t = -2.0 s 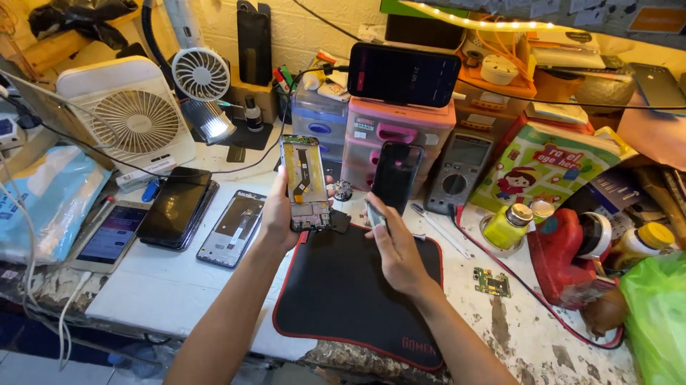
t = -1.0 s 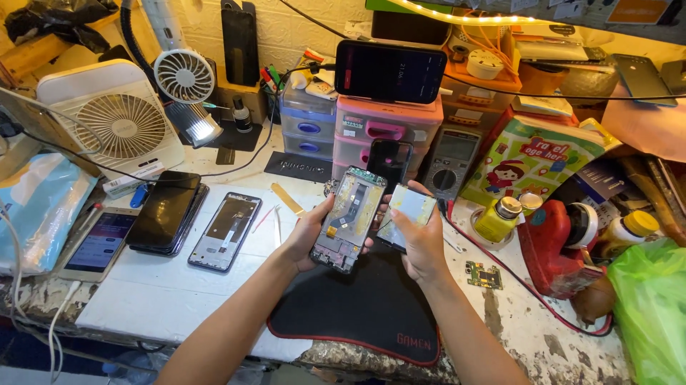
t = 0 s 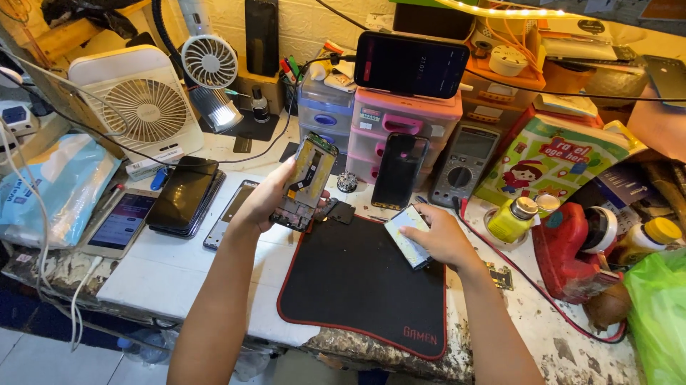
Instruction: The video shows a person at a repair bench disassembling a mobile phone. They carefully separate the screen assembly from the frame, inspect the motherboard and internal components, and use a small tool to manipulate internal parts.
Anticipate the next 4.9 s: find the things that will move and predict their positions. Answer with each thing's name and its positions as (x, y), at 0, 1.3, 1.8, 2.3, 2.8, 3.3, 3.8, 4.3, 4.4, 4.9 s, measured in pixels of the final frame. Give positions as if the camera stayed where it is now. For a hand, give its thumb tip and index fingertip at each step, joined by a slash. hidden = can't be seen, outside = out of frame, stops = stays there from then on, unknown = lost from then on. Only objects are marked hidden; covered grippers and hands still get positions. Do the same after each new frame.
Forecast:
white phone battery: (411, 235) (473, 269) stops
phone frame with yellow adhesive and green board: (304, 182) (342, 204) (346, 210) (349, 213) (352, 210) (366, 218) (368, 213) (394, 198) (388, 206) (379, 209)
left hand: (292, 154)/(314, 165) (338, 172)/(354, 195) (348, 178)/(358, 198) (352, 181)/(359, 203) (341, 185)/(367, 194) (353, 194)/(388, 210) (349, 193)/(374, 194) (376, 173)/(403, 180) (371, 182)/(399, 188) (363, 181)/(397, 190)
right hand: (411, 226)/(413, 207) (462, 250)/(465, 240) (469, 242)/(465, 241) (470, 245)/(466, 244) (450, 260)/(460, 252) (429, 206)/(436, 209) (386, 206)/(378, 203) (427, 183)/(411, 194) (419, 193)/(407, 205) (408, 201)/(400, 206)

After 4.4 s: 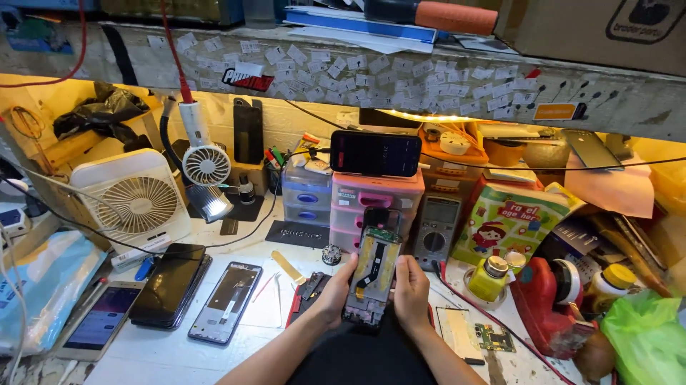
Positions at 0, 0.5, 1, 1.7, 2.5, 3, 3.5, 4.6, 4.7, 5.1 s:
phone frame with yellow adhesive and green board: (373, 276) (364, 279) (365, 281) (365, 280) (362, 275) (364, 261) stops
left hand: (355, 254)/(382, 257) (348, 254)/(380, 260) (346, 253)/(373, 266) (349, 253)/(377, 262) (349, 254)/(373, 256) (358, 260)/(360, 237) (353, 257)/(358, 238) stops
right hand: (401, 260)/(391, 273) (390, 270)/(384, 275) (392, 265)/(382, 278) (393, 265)/(386, 280) (388, 264)/(384, 259) (353, 290)/(372, 252) (356, 290)/(385, 244) (353, 289)/(388, 240) stops

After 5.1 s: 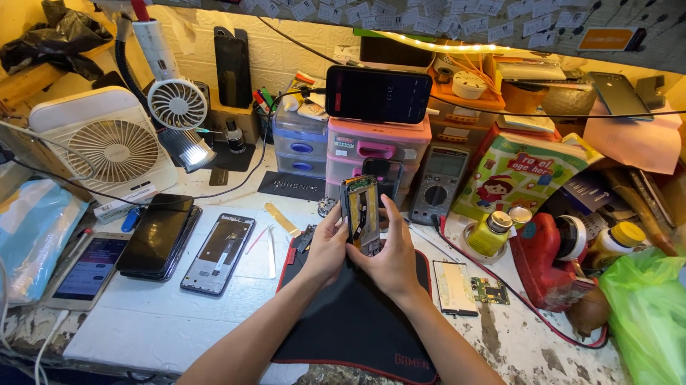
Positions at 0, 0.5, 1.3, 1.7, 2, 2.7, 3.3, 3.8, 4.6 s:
phone screen panel with flex cable: hidden hidden hidden hidden hidden (342, 213) (339, 212) (329, 210) (328, 210)
left hand: (352, 217)/(350, 188) (349, 216)/(349, 187) (348, 216)/(349, 195) (339, 207)/(345, 197) (338, 211)/(340, 191) (350, 222)/(349, 181) (338, 216)/(333, 177) (335, 205)/(318, 172) (321, 200)/(308, 170)
right hand: (348, 246)/(388, 195) (348, 246)/(387, 196) (346, 253)/(385, 197) (346, 256)/(380, 199) (346, 253)/(375, 199) (345, 257)/(373, 209) (344, 251)/(376, 205) stops

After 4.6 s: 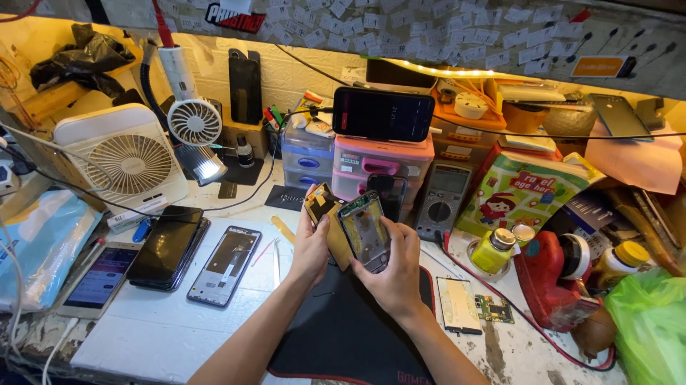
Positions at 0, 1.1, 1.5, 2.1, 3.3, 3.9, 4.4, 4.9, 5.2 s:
phone frame with yellow adhesive and green board: (367, 232) (388, 215) (378, 217) (372, 228) (382, 216) (383, 217) (384, 219) (377, 221) (389, 214)
phone screen panel with flex cable: (332, 225) (320, 219) (316, 222) (319, 229) (328, 239) (331, 240) (332, 238) (332, 238) (338, 240)
left hand: (325, 215)/(314, 185) (289, 192)/(323, 190) (285, 188)/(303, 185) (295, 191)/(309, 196) (309, 196)/(319, 207) (311, 197)/(320, 208) (314, 197)/(324, 207) (314, 196)/(323, 207) (322, 196)/(333, 208)
right hand: (352, 261)/(382, 218) (372, 248)/(400, 214) (365, 252)/(392, 214) (354, 256)/(386, 215) (365, 251)/(399, 208) (367, 249)/(400, 208) (367, 247)/(402, 206) (357, 253)/(392, 209) (369, 245)/(406, 203)

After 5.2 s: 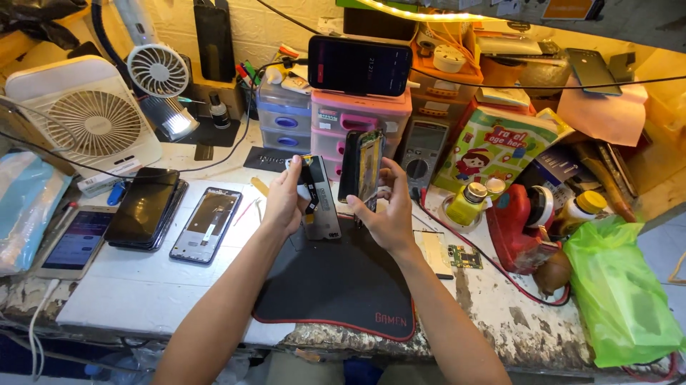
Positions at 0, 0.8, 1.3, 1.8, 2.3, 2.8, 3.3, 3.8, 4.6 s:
phone frame with yellow adhesive and green board: (367, 171) (350, 186) (361, 185) (359, 181) (358, 181) (369, 187) (392, 183) (407, 178) (412, 178)
phone screen panel with flex cable: (317, 198) (310, 194) (314, 198) (315, 204) (319, 206) (302, 194) (288, 187) (301, 198) (312, 202)
left hand: (300, 154)/(311, 166) (294, 158)/(305, 169) (297, 162)/(307, 175) (308, 162)/(310, 184) (316, 170)/(313, 192) (287, 157)/(293, 171) (265, 149)/(273, 152) (283, 167)/(286, 170) (299, 166)/(303, 173)
right hand: (348, 201)/(383, 160) (344, 205)/(367, 177) (345, 203)/(376, 181) (342, 206)/(366, 175) (343, 206)/(367, 174) (382, 196)/(376, 170) (418, 187)/(380, 169) (432, 181)/(393, 165) (438, 179)/(400, 165)

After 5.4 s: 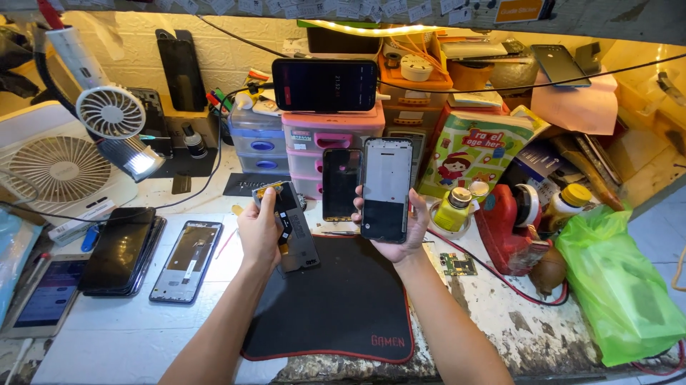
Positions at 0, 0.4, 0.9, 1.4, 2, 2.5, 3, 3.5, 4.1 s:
phone frame with yellow adhesive and green board: (386, 190) (346, 212) (323, 274) (329, 277) stops
phone screen panel with flex cable: (289, 226) (279, 221) (260, 213) (287, 228) (307, 219) (305, 220) (307, 221) (309, 222) (313, 218)
left hand: (273, 191)/(281, 198) (264, 183)/(274, 187) (233, 186)/(242, 181) (273, 184)/(286, 185) (277, 191)/(293, 189) (276, 194)/(290, 189) (279, 190)/(292, 184) (279, 194)/(289, 188) (284, 193)/(295, 189)
right hand: (411, 188)/(374, 176) (363, 213)/(336, 198) (332, 296)/(322, 268) (309, 242)/(308, 239) (321, 231)/(321, 243) (318, 232)/(318, 247) (318, 235)/(321, 245) stops

